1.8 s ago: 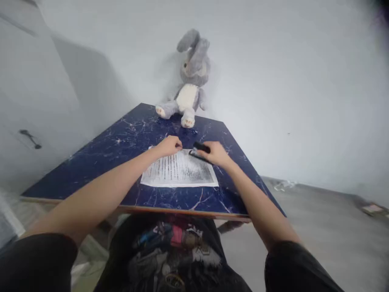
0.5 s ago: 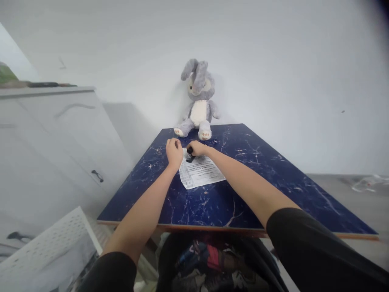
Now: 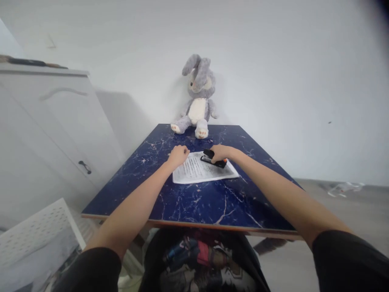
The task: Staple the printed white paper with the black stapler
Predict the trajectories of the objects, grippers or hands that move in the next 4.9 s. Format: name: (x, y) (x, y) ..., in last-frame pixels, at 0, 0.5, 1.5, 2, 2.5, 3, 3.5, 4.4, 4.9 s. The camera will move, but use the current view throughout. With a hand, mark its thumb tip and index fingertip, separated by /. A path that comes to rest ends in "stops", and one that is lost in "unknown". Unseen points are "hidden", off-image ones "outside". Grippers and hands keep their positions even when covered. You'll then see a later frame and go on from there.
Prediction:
black stapler: (213, 158) (213, 166) (232, 154) (211, 169) (211, 171) (211, 169) (213, 150) (217, 168) (217, 168)
printed white paper: (204, 168) (203, 179) (211, 175) (222, 178) stops
left hand: (188, 151)/(188, 153) (196, 161)/(194, 159) (194, 157)/(195, 158) (192, 155)/(196, 158) (195, 148)/(197, 153) (192, 144)/(196, 151) (192, 145)/(200, 150) (210, 150)/(205, 145) (180, 147)/(182, 145)
right hand: (213, 164)/(212, 158) (209, 165)/(211, 163) (227, 150)/(227, 149) (205, 170)/(211, 169) (212, 147)/(208, 164) (206, 174)/(205, 170) (212, 154)/(204, 152) (211, 154)/(205, 149) (228, 146)/(226, 146)

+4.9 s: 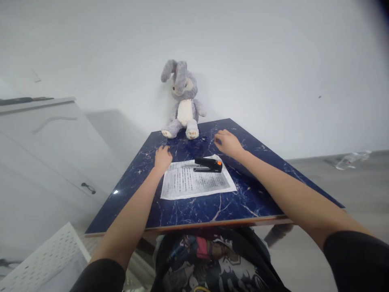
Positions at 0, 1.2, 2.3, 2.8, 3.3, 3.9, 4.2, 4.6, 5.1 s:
black stapler: (207, 165) (205, 165) (207, 162) (207, 163) (207, 163) (214, 170) (244, 161) (218, 148) (193, 154)
printed white paper: (197, 178) (197, 178) (197, 178) (197, 178) (197, 178) (201, 182) (234, 179) (213, 162) (185, 170)
left hand: (172, 152)/(173, 149) (176, 157)/(177, 158) (194, 164)/(194, 162) (195, 164)/(196, 163) (190, 164)/(193, 160) (187, 153)/(187, 152) (190, 157)/(192, 157) (184, 151)/(187, 151) (172, 155)/(177, 152)
right hand: (217, 142)/(215, 143) (199, 169)/(197, 163) (202, 166)/(201, 160) (203, 165)/(201, 160) (201, 166)/(200, 161) (218, 174)/(215, 170) (250, 161)/(244, 162) (222, 148)/(219, 151) (198, 154)/(194, 156)

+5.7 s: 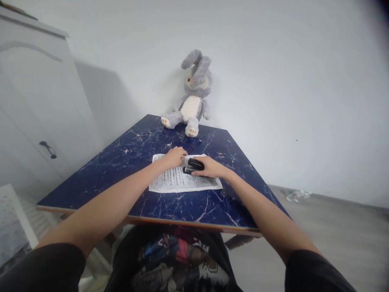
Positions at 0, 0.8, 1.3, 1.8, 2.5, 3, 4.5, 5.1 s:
black stapler: (194, 167) (219, 160) (217, 162) (217, 164) (215, 165) (214, 165) (216, 167) (219, 164)
printed white paper: (185, 174) (181, 171) (179, 174) (179, 174) (179, 174) (178, 176) (181, 187) (187, 176)
left hand: (183, 157)/(187, 156) (181, 154)/(185, 153) (181, 154)/(184, 154) (182, 155)/(187, 156) (183, 154)/(188, 156) (182, 154)/(187, 157) (187, 163)/(193, 165) (188, 161)/(191, 160)
right hand: (193, 174)/(192, 167) (217, 165)/(216, 162) (214, 166)/(212, 164) (213, 168)/(209, 165) (210, 175)/(206, 166) (209, 174)/(208, 168) (207, 156)/(209, 164) (217, 171)/(215, 165)

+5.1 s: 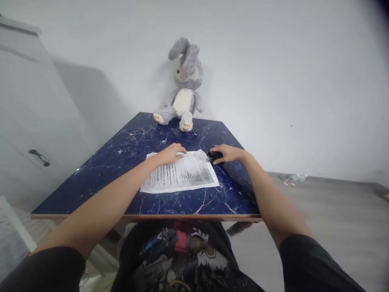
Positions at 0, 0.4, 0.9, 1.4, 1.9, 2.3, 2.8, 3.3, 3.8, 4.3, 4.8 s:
black stapler: (215, 157) (201, 151) (192, 161) (191, 162) (192, 148) (195, 145) (193, 165) (193, 165) (193, 165) (193, 165) (195, 156)
left hand: (184, 157)/(187, 155) (183, 154)/(188, 154) (182, 146)/(185, 148) (180, 142)/(182, 146) (173, 135)/(182, 142) (168, 136)/(169, 135) (189, 139)/(185, 136) (194, 149)/(191, 143) (171, 134)/(173, 132) (163, 145)/(167, 146) (179, 140)/(177, 140)
right hand: (213, 164)/(211, 158) (200, 154)/(202, 151) (197, 161)/(189, 160) (199, 165)/(189, 156) (199, 150)/(187, 147) (196, 152)/(195, 148) (190, 163)/(191, 156) (189, 150)/(186, 147) (203, 141)/(201, 137) (205, 144)/(203, 143) (192, 158)/(196, 157)

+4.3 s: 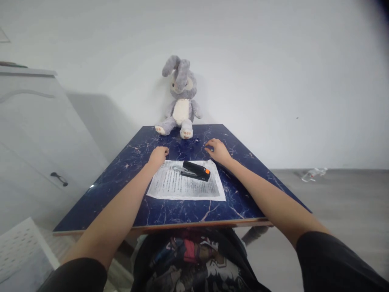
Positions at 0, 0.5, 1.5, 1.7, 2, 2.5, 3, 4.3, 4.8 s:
black stapler: (196, 170) (196, 161) (200, 161) stops
left hand: (166, 154)/(169, 154) (179, 148)/(178, 148) (190, 161)/(190, 160) (190, 160)/(190, 159) (190, 160)/(189, 159) (186, 161)/(186, 159) (190, 161)/(189, 160) (184, 163)/(186, 161) (184, 162)/(186, 161)
right hand: (205, 148)/(204, 147) (193, 164)/(197, 162) (198, 163)/(200, 162) stops

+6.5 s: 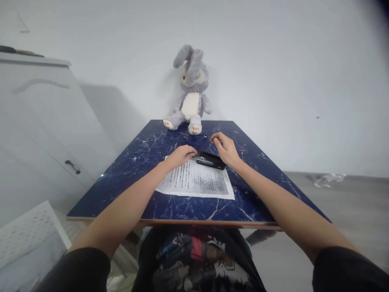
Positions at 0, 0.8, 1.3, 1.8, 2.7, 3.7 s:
right hand: (214, 139)/(211, 141) (205, 150)/(205, 152) (205, 151)/(205, 154) (205, 151)/(205, 155) stops

